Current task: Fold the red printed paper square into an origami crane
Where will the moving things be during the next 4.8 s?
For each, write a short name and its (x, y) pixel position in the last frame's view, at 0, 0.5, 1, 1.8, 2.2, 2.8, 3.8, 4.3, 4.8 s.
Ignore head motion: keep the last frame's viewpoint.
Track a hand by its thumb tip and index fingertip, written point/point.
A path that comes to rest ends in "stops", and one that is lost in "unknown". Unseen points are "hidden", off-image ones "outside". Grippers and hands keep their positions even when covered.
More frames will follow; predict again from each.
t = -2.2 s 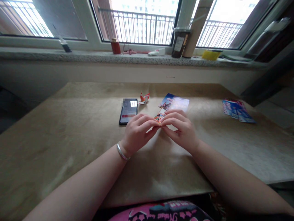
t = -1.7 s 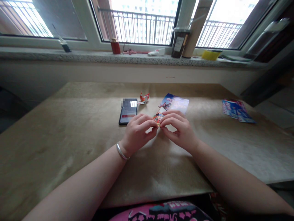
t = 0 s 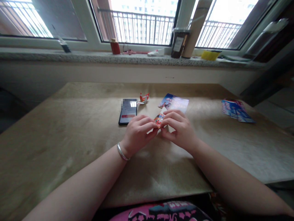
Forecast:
left hand: (158, 129)/(158, 130) (157, 127)/(157, 128) (155, 127)/(154, 128) (155, 126)/(156, 126) (152, 123)/(151, 122) (145, 117)/(146, 117) (148, 120)/(149, 120) (149, 121)/(154, 119) (153, 126)/(155, 123)
right hand: (163, 127)/(161, 129) (164, 125)/(162, 126) (165, 123)/(164, 125) (165, 123)/(163, 124) (168, 120)/(167, 122) (171, 116)/(170, 117) (164, 121)/(163, 120) (163, 124)/(162, 125) (162, 130)/(161, 130)

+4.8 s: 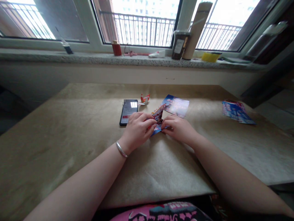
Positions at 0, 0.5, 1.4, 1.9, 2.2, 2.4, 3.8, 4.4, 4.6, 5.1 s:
left hand: (155, 126)/(157, 124) (154, 128)/(154, 126) (157, 134)/(161, 129) (157, 136)/(162, 133) (157, 137)/(163, 134) (157, 139)/(164, 136) (157, 140)/(163, 133) (160, 142)/(163, 130) (161, 141)/(162, 129) (160, 140)/(157, 125)
right hand: (163, 130)/(162, 130) (165, 131)/(164, 132) (166, 125)/(165, 126) (167, 124)/(164, 125) (167, 123)/(164, 123) (167, 122)/(165, 122) (165, 120)/(162, 114) (166, 119)/(164, 113) stops

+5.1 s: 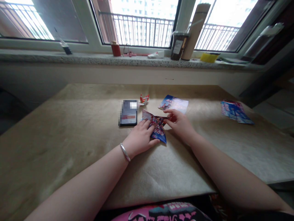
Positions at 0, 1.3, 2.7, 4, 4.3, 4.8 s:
red printed paper square: (156, 125) (159, 131) (155, 125) (155, 123) (156, 122) (158, 120)
left hand: (160, 140)/(156, 125) (156, 139)/(161, 115) (159, 128)/(158, 121) (156, 126)/(158, 123) (157, 125)/(157, 120) (155, 123)/(154, 122)
right hand: (164, 120)/(163, 113) (164, 123)/(167, 120) (162, 127)/(160, 123) (163, 123)/(161, 123) (165, 123)/(164, 122) (166, 122)/(165, 121)

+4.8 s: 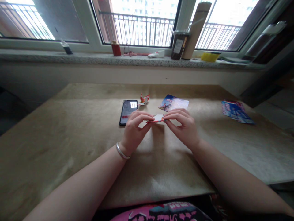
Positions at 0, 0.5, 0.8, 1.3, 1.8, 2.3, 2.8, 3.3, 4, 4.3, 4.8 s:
left hand: (154, 122)/(153, 121) (154, 123)/(154, 123) (155, 124)/(155, 124) (158, 127)/(157, 127) (158, 127)/(158, 127) (157, 127)/(157, 128) (158, 127)/(156, 129) (158, 127)/(156, 129) (157, 126)/(155, 128) (156, 126)/(156, 126) (156, 125)/(156, 123)
right hand: (166, 121)/(164, 121) (166, 122)/(165, 122) (165, 123)/(163, 125) (164, 126)/(162, 128) (163, 127)/(161, 129) (163, 127)/(161, 129) (164, 128)/(162, 129) (164, 126)/(162, 128) (165, 123)/(164, 123) (166, 122)/(165, 123) (165, 123)/(163, 124)

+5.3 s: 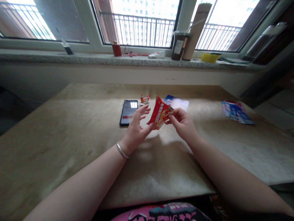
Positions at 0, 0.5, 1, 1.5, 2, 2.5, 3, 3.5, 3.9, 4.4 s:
left hand: (155, 124)/(149, 106) (152, 121)/(154, 113) (153, 125)/(158, 120) (154, 125)/(157, 121) (154, 127)/(157, 119) (157, 128)/(158, 118) (152, 120)/(154, 115) (159, 132)/(156, 112) (155, 121)/(151, 113) (156, 122)/(152, 116)
right hand: (168, 115)/(170, 116) (163, 118)/(165, 115) (162, 119)/(163, 115) (163, 118)/(162, 115) (164, 120)/(163, 113) (163, 120)/(164, 109) (164, 118)/(165, 111) (167, 114)/(167, 110) (165, 116)/(166, 111) (163, 119)/(165, 115)

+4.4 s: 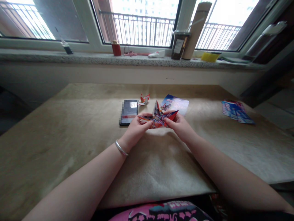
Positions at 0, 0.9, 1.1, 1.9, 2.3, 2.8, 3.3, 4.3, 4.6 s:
red printed paper square: (158, 118) (157, 116) (157, 116) (157, 113) (159, 112) (158, 112) (158, 116) stops
left hand: (156, 122)/(152, 116) (151, 116)/(147, 104) (158, 124)/(147, 103) (151, 116)/(151, 108) (151, 116)/(150, 112) (151, 116)/(149, 115) (152, 117)/(151, 118) (158, 123)/(156, 122) (160, 125)/(158, 121)
right hand: (163, 119)/(165, 115) (164, 117)/(161, 117) (164, 117)/(161, 117) (164, 117)/(161, 114) (164, 117)/(164, 117) (166, 117)/(173, 108) (163, 120)/(166, 117) (160, 123)/(162, 121) (161, 122)/(163, 122)

